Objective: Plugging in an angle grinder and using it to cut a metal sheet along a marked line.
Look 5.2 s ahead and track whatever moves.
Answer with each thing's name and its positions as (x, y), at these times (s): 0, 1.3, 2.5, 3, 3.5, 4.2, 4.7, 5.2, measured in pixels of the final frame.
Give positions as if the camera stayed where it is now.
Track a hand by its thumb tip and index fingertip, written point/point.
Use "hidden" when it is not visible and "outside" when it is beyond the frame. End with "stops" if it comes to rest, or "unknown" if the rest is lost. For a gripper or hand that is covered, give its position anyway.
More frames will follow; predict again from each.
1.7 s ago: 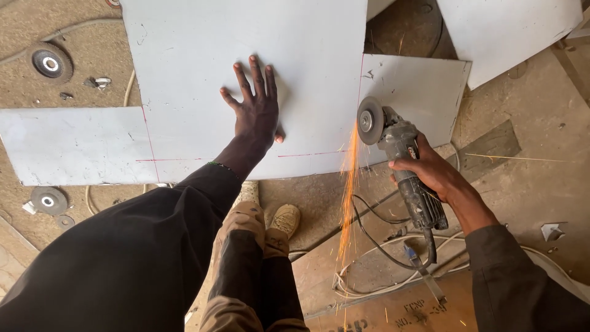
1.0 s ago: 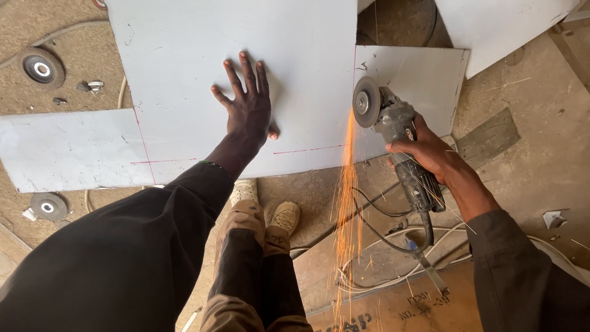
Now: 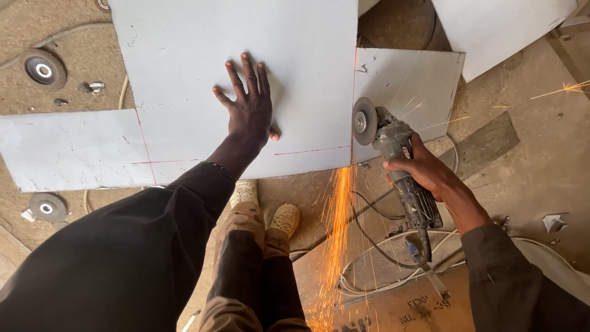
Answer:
angle grinder: (398, 159) (402, 130) (402, 100) (404, 92) (403, 85) (401, 141) (399, 142) (397, 144)
right hand: (387, 162)/(393, 137) (389, 136)/(396, 107) (384, 106)/(401, 73) (391, 96)/(406, 63) (380, 91)/(386, 65) (390, 146)/(398, 115) (388, 147)/(402, 111) (385, 148)/(398, 116)

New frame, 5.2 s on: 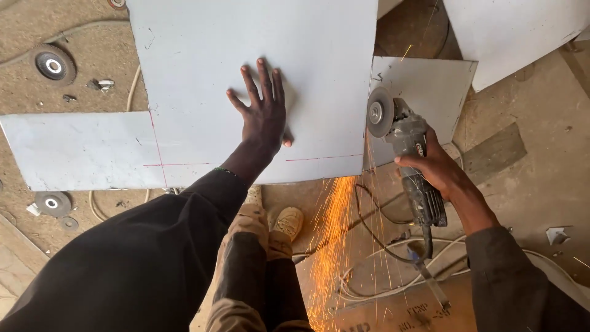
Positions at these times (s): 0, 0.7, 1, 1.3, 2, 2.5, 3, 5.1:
angle grinder: (410, 155) (413, 138) (416, 129) (418, 115) (418, 123) (418, 122) (416, 131) (457, 269)
large metal sheet with red lines: (255, 78) (254, 76) (256, 75) (255, 77) (256, 75) (257, 71) (257, 74) (222, 71)
left hand: (288, 145)/(276, 71) (288, 146)/(275, 70) (288, 147)/(275, 73) (287, 146)/(275, 73) (288, 148)/(275, 75) (288, 147)/(276, 75) (287, 148)/(276, 75) (68, 54)/(67, 46)
right hand: (399, 159)/(412, 126) (400, 142)/(413, 114) (397, 137)/(417, 100) (399, 127)/(420, 90) (387, 130)/(424, 94) (395, 124)/(430, 90) (402, 133)/(429, 100) (448, 274)/(459, 239)

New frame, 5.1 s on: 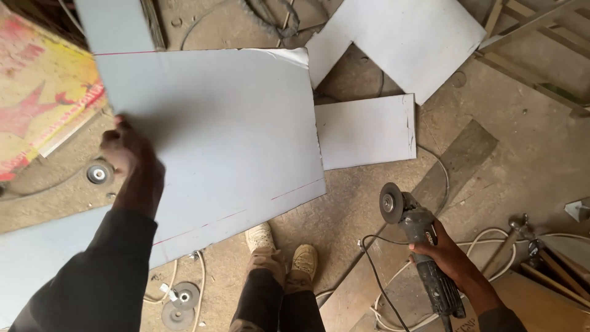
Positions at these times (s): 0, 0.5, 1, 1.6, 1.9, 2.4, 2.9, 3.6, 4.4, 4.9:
angle grinder: (421, 240) (477, 277) (490, 295) (482, 279) (503, 306) (481, 319) (444, 262) (337, 144) (327, 140) (325, 139)
large metal sheet with red lines: (212, 143) (162, 202) (105, 269) (146, 247) (169, 235) (215, 211) (250, 199) (241, 184) (241, 194) (241, 196)
right hand: (412, 243)/(419, 216) (467, 279)/(470, 253) (482, 296)/(487, 272) (474, 285)/(479, 265) (496, 312)/(498, 279) (475, 319)/(482, 292) (435, 270)/(435, 243) (323, 155)/(346, 117) (313, 146)/(323, 108) (313, 145)/(323, 108)

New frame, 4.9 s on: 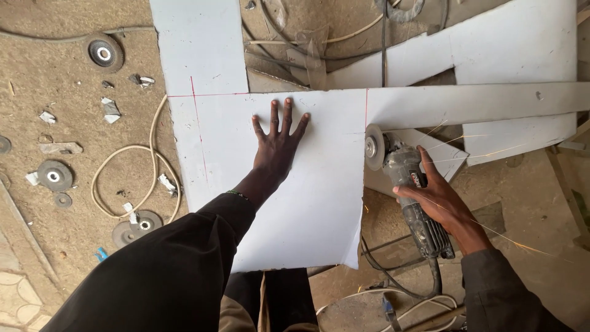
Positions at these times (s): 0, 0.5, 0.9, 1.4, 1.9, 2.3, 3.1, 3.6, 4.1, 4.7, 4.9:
angle grinder: (408, 184) (411, 179) (411, 173) (414, 166) (411, 160) (417, 148) (415, 143) (412, 147) (413, 133) (408, 142) (408, 137)
right hand: (396, 187)/(422, 146) (396, 179)/(423, 138) (393, 174)/(422, 132) (391, 170)/(424, 124) (389, 168)/(422, 122) (395, 158)/(430, 109) (395, 147)/(428, 102) (389, 150)/(424, 107) (388, 136)/(425, 89) (381, 148)/(418, 99) (388, 143)/(422, 100)

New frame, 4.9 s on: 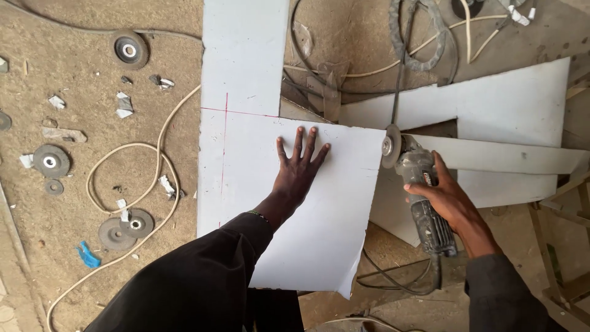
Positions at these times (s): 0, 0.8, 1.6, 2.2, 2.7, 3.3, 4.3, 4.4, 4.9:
angle grinder: (420, 184) (408, 297) (414, 313) (431, 304) (456, 320) outside (402, 281) (401, 282) (400, 271)
large metal sheet with red lines: (288, 205) (287, 205) (284, 204) (238, 209) (231, 181) (275, 182) (288, 181) stops
left hand: (297, 187)/(326, 149) (297, 177)/(330, 147) (261, 280)/(272, 279) (189, 296)/(175, 260) (125, 224)/(128, 221) (196, 149)/(181, 129) (280, 209)/(285, 148) stops
right hand: (403, 188)/(435, 153) (395, 295)/(414, 256) (407, 313)/(428, 277) (424, 306)/(450, 272) (451, 320)/(477, 294) outside/(473, 304) (388, 277)/(418, 250) (388, 275)/(417, 248) (392, 268)/(422, 241)

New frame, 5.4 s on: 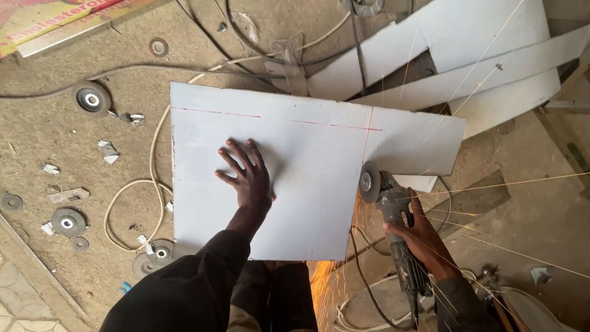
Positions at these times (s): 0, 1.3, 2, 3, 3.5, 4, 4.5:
angle grinder: (397, 221) (400, 200) (405, 188) (402, 205) (394, 214) (398, 207) (404, 192)
left hand: (267, 200)/(249, 144) (257, 191)/(246, 143) (261, 198)/(246, 142) (260, 198)/(247, 142) (260, 193)/(249, 141) (259, 195)/(246, 142) (264, 200)/(245, 142)
right hand: (380, 222)/(409, 183) (387, 205)/(417, 167) (388, 188)/(419, 153) (382, 212)/(415, 172) (378, 219)/(410, 183) (379, 209)/(412, 171) (385, 191)/(418, 156)

